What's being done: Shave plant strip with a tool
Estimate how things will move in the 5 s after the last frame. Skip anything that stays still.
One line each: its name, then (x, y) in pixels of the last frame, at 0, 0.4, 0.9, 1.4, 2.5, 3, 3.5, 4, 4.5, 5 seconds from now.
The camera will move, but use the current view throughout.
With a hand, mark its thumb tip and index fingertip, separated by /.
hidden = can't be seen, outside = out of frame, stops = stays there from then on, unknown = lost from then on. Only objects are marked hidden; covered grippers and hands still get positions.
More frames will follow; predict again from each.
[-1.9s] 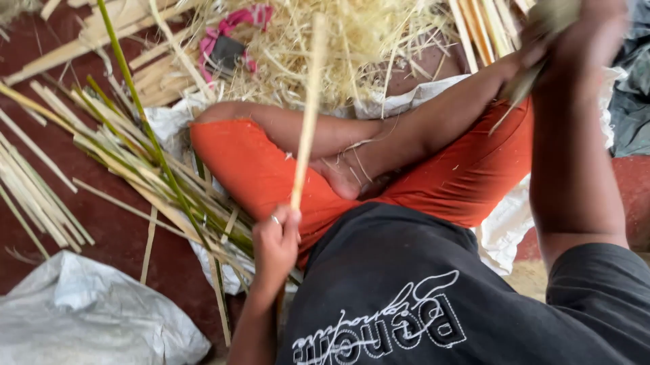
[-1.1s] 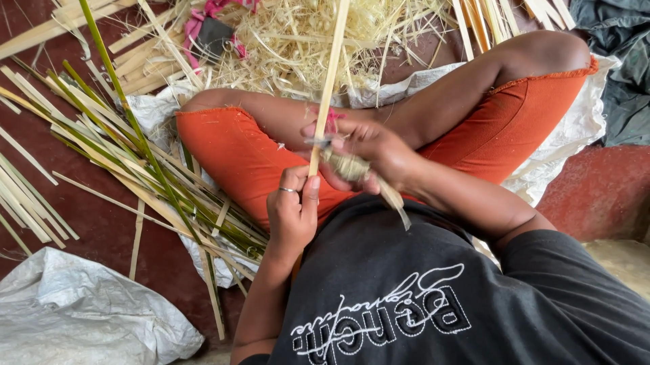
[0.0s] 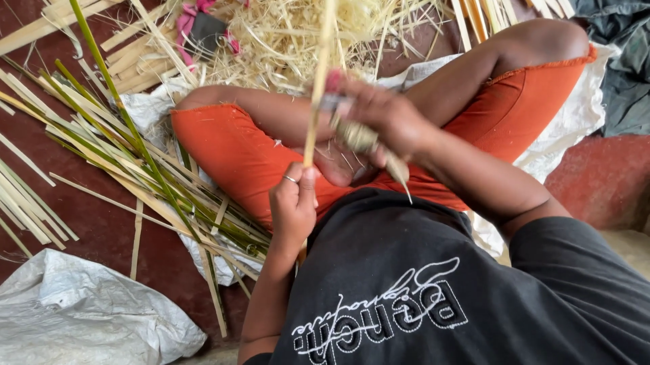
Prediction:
knife with twine-wrapped wooden handle: (363, 139) (351, 158) (391, 86) (354, 113) (411, 69) (373, 119) (383, 49) (341, 163) (344, 167) (347, 148)
pale yellow bamboo strip: (313, 132) (313, 135) (301, 136) (312, 136) (348, 132) (306, 149) (314, 115) (313, 95) (314, 102) (320, 98)
left hand: (313, 175)/(317, 183) (311, 178)/(313, 185) (301, 161)/(299, 156) (308, 167)/(320, 170) (315, 203)/(318, 207) (305, 178)/(317, 176) (287, 188)/(296, 199) (296, 148)/(309, 158) (302, 164)/(310, 175) (310, 180)/(314, 190)
right hand: (340, 113)/(313, 95) (329, 132)/(302, 121) (379, 49)/(349, 25) (331, 80)/(318, 72) (398, 53)/(379, 49) (354, 87)/(337, 62) (369, 17)/(356, 35) (317, 140)/(291, 126) (323, 146)/(299, 134) (333, 125)/(309, 117)

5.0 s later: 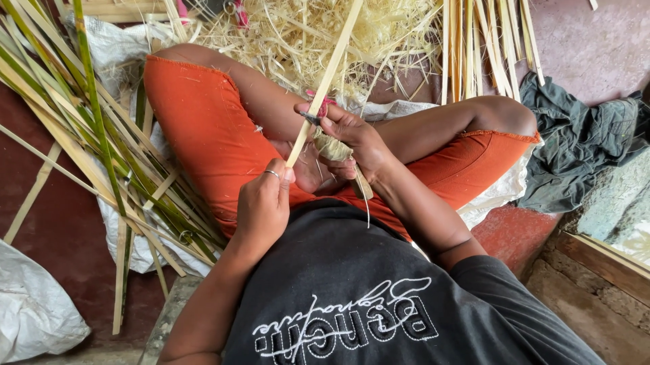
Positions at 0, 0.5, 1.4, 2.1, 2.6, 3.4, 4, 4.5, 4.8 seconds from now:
knife with twine-wrapped wooden handle: (335, 149) (351, 119) (326, 185) (327, 220) (335, 189) (369, 108) (322, 145) (326, 109) (315, 110)
pale yellow bamboo strip: (321, 93) (324, 106) (349, 98) (363, 107) (355, 96) (336, 98) (310, 79) (314, 75) (303, 71)
left hand: (287, 172)/(288, 183) (292, 187)/(291, 186) (295, 170)/(296, 166) (296, 211)/(296, 210) (294, 189)/(294, 192) (282, 190)/(278, 190) (290, 141)/(288, 146) (287, 158)/(286, 157) (281, 159)/(281, 158)
right hand: (328, 123)/(306, 108) (346, 89)/(327, 91) (324, 160)/(307, 152) (326, 190)/(308, 184) (333, 158)/(319, 151) (368, 82)/(354, 55) (318, 108)/(297, 92) (323, 83)/(306, 80) (310, 81)/(307, 85)

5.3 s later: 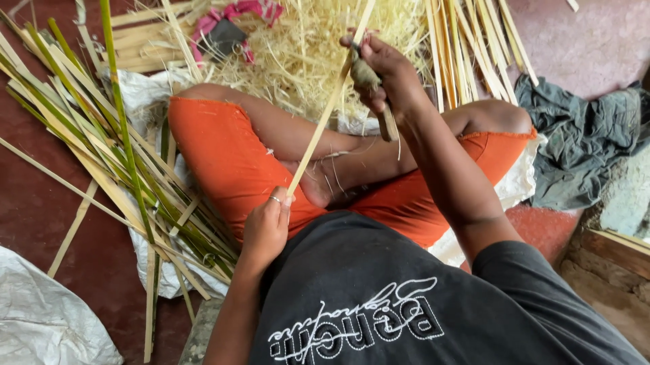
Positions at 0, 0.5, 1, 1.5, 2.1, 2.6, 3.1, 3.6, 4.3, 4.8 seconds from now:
knife with twine-wrapped wooden handle: (367, 78) (334, 116) (330, 124) (353, 78) (325, 109) (364, 102) (323, 123) (413, 13) (345, 122) (354, 100)
pale yellow bamboo strip: (332, 99) (326, 50) (324, 49) (328, 68) (303, 65) (272, 109) (286, 89) (251, 110) (299, 99) (333, 81)
left hand: (288, 198)/(290, 200) (305, 107)/(306, 117) (298, 115)/(295, 116) (300, 146)/(294, 150) (281, 154)/(277, 160) (268, 124)/(282, 129) (274, 139)/(283, 147) (238, 171)/(244, 173) (282, 120)/(276, 113) (314, 140)/(317, 130)
right hand: (362, 48)/(348, 47) (323, 83)/(312, 81) (320, 94)/(308, 86) (340, 52)/(331, 52) (329, 67)/(306, 58) (361, 66)/(338, 44) (309, 90)/(313, 89) outside (351, 83)/(330, 85) (355, 59)/(350, 70)

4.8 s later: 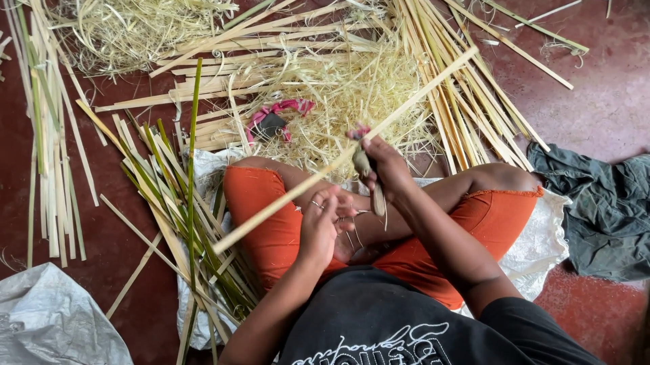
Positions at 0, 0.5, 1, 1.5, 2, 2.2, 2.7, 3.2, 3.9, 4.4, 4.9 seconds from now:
knife with twine-wrapped wooden handle: (365, 166) (378, 159) (348, 203) (374, 161) (353, 194) (353, 197) (360, 200) (364, 181) (358, 200) (353, 197) (354, 208)
pale yellow bamboo strip: (347, 152) (358, 150) (336, 137) (355, 151) (346, 148) (343, 163) (350, 166) (349, 164) (342, 167) stops
left hand: (334, 198)/(337, 191) (322, 192)/(327, 201) (317, 189)/(325, 192) (333, 216)/(336, 222) (332, 193)/(333, 194) (335, 192)/(335, 195) (342, 184)/(343, 187) (346, 182)/(348, 192) (335, 184)/(341, 192) (335, 191)/(336, 188) (329, 193)/(333, 199)
right hand: (364, 136)/(360, 145) (372, 128)/(371, 137) (344, 180)/(331, 162) (368, 139)/(351, 130) (345, 176)/(332, 165) (347, 180)/(335, 170) (353, 182)/(340, 172) (361, 162)/(355, 161) (349, 175)/(336, 170) (340, 166)/(341, 181) (345, 185)/(330, 171)

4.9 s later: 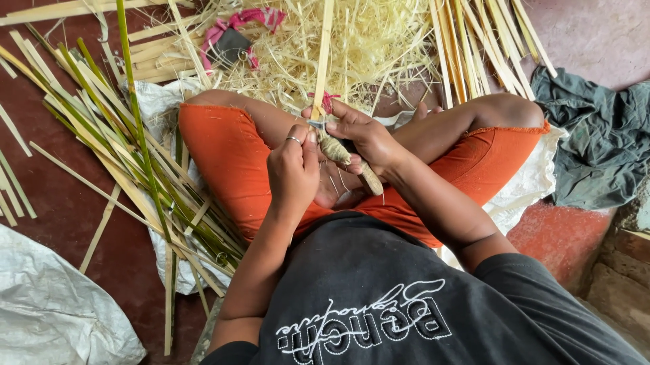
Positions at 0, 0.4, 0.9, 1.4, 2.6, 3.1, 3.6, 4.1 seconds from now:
knife with twine-wrapped wooden handle: (338, 152) (336, 146) (341, 150) (346, 146) (371, 115) (342, 159) (339, 154) (366, 67)
pale yellow bamboo strip: (319, 96) (319, 94) (322, 96) (326, 92) (318, 96) (313, 124) (309, 122) (313, 129)
left hand: (308, 134)/(313, 140) (311, 137)/(314, 142) (311, 139)/(313, 145) (314, 138)/(317, 145) (319, 145)/(306, 123) (303, 136)/(312, 113) (307, 131)/(311, 114) (301, 159)/(307, 153)
right hand: (327, 125)/(308, 107) (320, 112)/(316, 118) (332, 121)/(326, 119) (336, 122)/(322, 109) (368, 80)/(340, 78) (334, 131)/(310, 100) (326, 127)/(307, 103) (355, 39)/(347, 36)

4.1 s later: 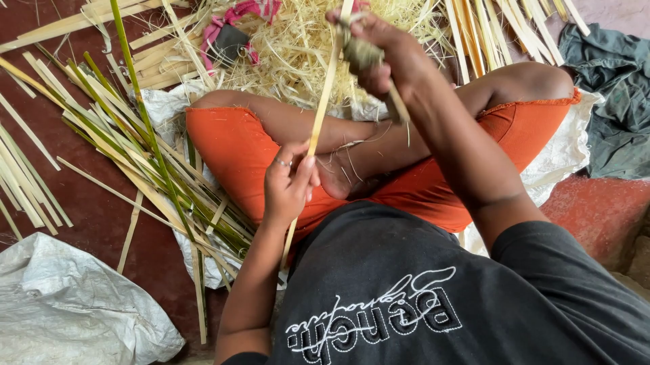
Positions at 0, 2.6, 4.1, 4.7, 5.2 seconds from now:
knife with twine-wrapped wooden handle: (366, 57) hidden outside (338, 52) (382, 40)
pale greenish bamboo strip: hidden hidden outside (320, 64) (307, 49)
left hand: (308, 159)/(313, 152) (228, 119)/(210, 115) (230, 125)/(211, 121) (253, 150)/(280, 131) (299, 139)/(308, 128)
right hand: (351, 28)/(342, 26) outside outside (318, 12)/(326, 20) (388, 7)/outside

